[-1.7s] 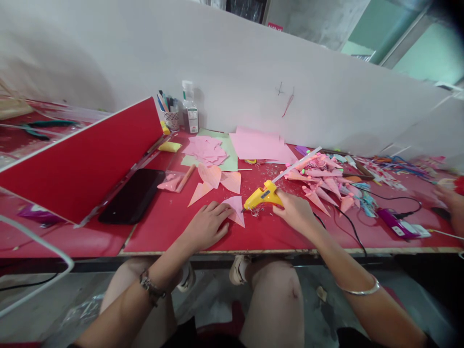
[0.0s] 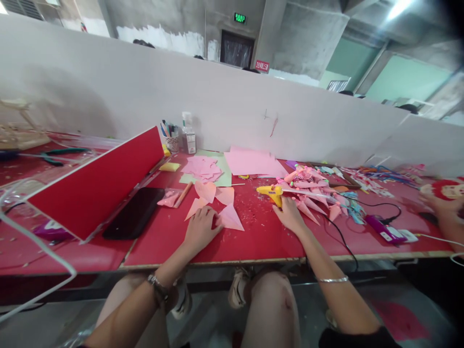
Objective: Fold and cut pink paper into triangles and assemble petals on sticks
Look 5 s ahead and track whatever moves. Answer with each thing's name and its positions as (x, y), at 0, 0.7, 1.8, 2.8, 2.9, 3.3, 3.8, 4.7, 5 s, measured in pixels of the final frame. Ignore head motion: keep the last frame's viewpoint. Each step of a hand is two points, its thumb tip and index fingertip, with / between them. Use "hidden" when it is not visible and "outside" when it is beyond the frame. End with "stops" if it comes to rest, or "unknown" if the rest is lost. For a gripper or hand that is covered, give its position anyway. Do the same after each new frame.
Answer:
pink paper cone: (231, 217) (233, 218) (229, 222) (231, 223) (231, 223) (231, 223) (224, 198) (215, 183) (212, 185)
left hand: (220, 223)/(216, 220) (221, 221)/(219, 219) (217, 222)/(225, 223) (215, 222)/(224, 219) (215, 221)/(223, 215) (226, 222)/(224, 216) (225, 195)/(220, 198) (217, 182)/(212, 191) (212, 178)/(209, 187)
right hand: (274, 205)/(277, 200) (250, 213)/(240, 213) (237, 224)/(227, 226) (248, 223)/(249, 224) (245, 221)/(248, 223) (239, 211)/(244, 218) (234, 207)/(234, 208) (218, 195)/(221, 202) (219, 200)/(219, 204)

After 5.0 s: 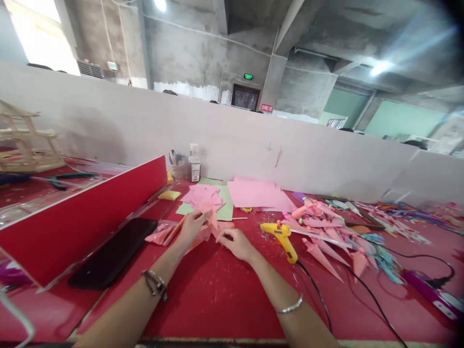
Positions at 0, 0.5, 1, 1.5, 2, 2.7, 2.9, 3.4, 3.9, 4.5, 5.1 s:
pink paper cone: (211, 221) (216, 219) (214, 216) (217, 221) (228, 218) (239, 214) (241, 214) (232, 216) (223, 210) (201, 205) (191, 195)
left hand: (212, 212)/(209, 221) (220, 217)/(218, 220) (221, 218)/(219, 222) (226, 223)/(221, 237) (226, 223)/(223, 234) (227, 225)/(225, 235) (227, 225)/(223, 235) (229, 228)/(221, 240) (223, 219)/(220, 234) (204, 208)/(208, 212) (191, 205)/(191, 214)
right hand: (218, 239)/(217, 244) (224, 234)/(224, 233) (224, 226)/(228, 236) (228, 223)/(225, 231) (236, 218)/(236, 226) (234, 218)/(235, 231) (238, 216)/(238, 230) (227, 222)/(230, 234) (225, 225)/(230, 227) (215, 246)/(218, 226) (231, 227)/(229, 229)

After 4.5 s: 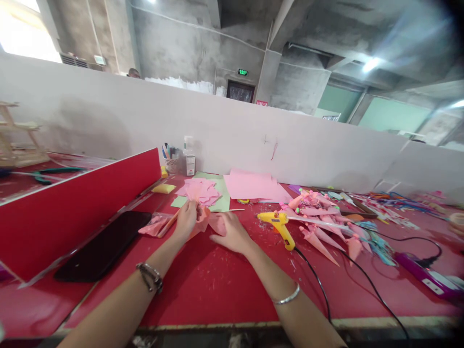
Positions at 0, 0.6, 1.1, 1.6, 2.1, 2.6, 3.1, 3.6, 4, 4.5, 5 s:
pink paper cone: (196, 196) (185, 184) (174, 240) stops
pink paper piece: (218, 223) (220, 215) (223, 212) (212, 214) (211, 238) (224, 273) (228, 266) (229, 267) (230, 273) (233, 266) (233, 266)
left hand: (199, 199)/(204, 203) (185, 195)/(185, 204) unknown
right hand: (211, 236)/(214, 216) (228, 217)/(225, 219) (229, 213)/(225, 211) (223, 217)/(218, 203) (219, 269)/(213, 243) (246, 271)/(234, 278) (243, 273)/(234, 267) (242, 288)/(237, 289) (249, 285)/(245, 290) (255, 280)/(250, 283) (252, 280)/(250, 283)

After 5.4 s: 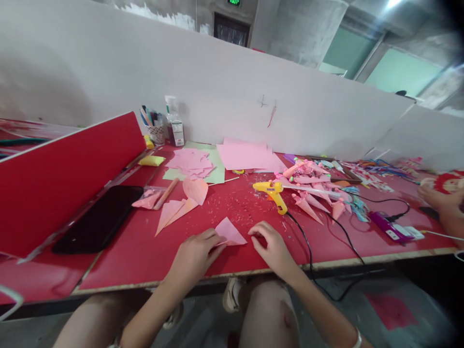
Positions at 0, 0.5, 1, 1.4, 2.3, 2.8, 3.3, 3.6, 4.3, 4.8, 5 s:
pink paper piece: (230, 233) (226, 233) (225, 236) (229, 238) (228, 233) (227, 234) (230, 231) (228, 230) (226, 235) (224, 249) (223, 254)
left hand: (222, 244)/(223, 245) (218, 240)/(210, 248) (220, 240)/(212, 251) (220, 252)/(223, 252) (216, 237)/(211, 244) (215, 236)/(210, 231) (218, 252)/(237, 245) (214, 252)/(235, 245) (189, 255)/(212, 252) (217, 269)/(225, 248) (222, 285)/(225, 249)
right hand: (254, 238)/(247, 238) (241, 240)/(242, 245) (240, 240)/(242, 244) (246, 245)/(245, 248) (245, 240)/(245, 244) (246, 240)/(245, 244) (251, 240)/(246, 240) (251, 246)/(235, 241) (257, 253)/(243, 244) (223, 299)/(219, 254) (231, 287)/(221, 250)

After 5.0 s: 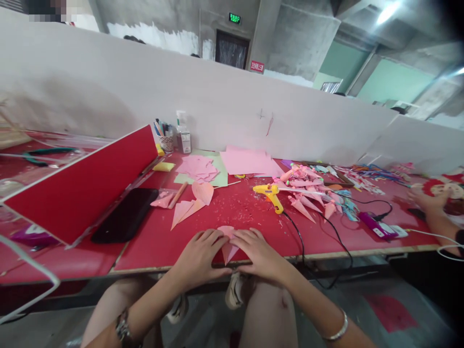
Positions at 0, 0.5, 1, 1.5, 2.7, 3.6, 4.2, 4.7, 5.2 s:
left hand: (228, 269)/(230, 240) (219, 258)/(222, 256) (217, 249)/(209, 256) (212, 251)/(205, 256) (208, 253)/(224, 244) (190, 271)/(216, 260) (189, 270)/(210, 263) (188, 273)/(212, 263) (200, 275)/(211, 259)
right hand: (235, 271)/(227, 241) (231, 265)/(228, 252) (230, 245)/(238, 250) (231, 242)/(237, 249) (242, 261)/(234, 250) (227, 271)/(219, 259) (247, 259)/(237, 252) (249, 236)/(246, 237) (227, 246)/(220, 233)

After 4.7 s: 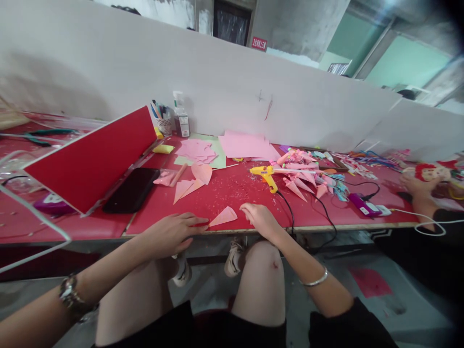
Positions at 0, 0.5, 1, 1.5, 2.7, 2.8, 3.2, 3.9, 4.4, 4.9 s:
yellow hot glue gun: (265, 174) (265, 174) (265, 174) (265, 174) (264, 173) (264, 173) (258, 179) (248, 199) stops
pink paper piece: (224, 217) (219, 217) (221, 215) (227, 216) (222, 208) (223, 209) (221, 205) stops
left hand: (189, 238)/(210, 231) (199, 240)/(209, 228) (212, 231)/(223, 215) (212, 241)/(224, 224) (210, 240)/(222, 216) (212, 240)/(223, 215) (219, 227)/(223, 209) stops
right hand: (243, 211)/(241, 212) (224, 218)/(217, 208) (226, 215)/(224, 216) (244, 220)/(237, 221) (267, 185)/(269, 185) (267, 183)/(268, 180) (257, 193)/(265, 184) (255, 209)/(255, 199) stops

